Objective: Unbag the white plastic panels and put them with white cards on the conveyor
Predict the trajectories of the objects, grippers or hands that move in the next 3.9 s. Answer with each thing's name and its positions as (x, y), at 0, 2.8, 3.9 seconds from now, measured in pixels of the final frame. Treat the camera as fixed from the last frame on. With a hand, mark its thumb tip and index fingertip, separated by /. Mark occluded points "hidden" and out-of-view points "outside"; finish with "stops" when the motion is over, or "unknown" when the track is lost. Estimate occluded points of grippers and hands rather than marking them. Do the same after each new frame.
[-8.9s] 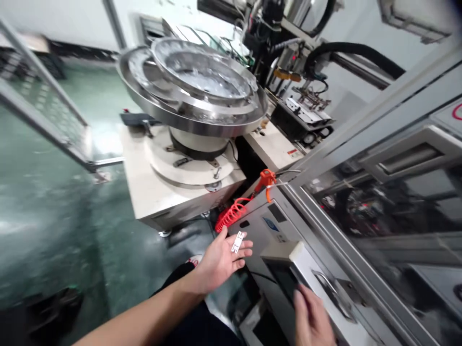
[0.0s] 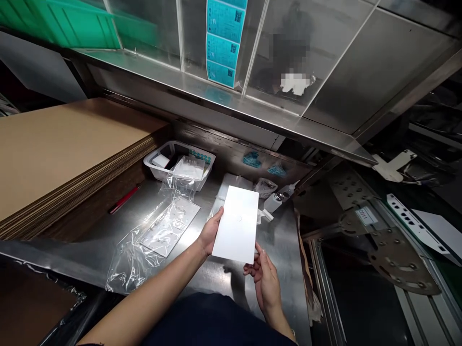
white plastic panel: (237, 224) (217, 216) (218, 258)
small folded white wipe: (267, 215) (267, 215) (261, 207)
left hand: (225, 207)/(245, 216) (219, 213)/(225, 213) (213, 268)/(205, 240)
right hand: (263, 252)/(255, 242) (244, 254)/(238, 249) (262, 211)/(261, 205)

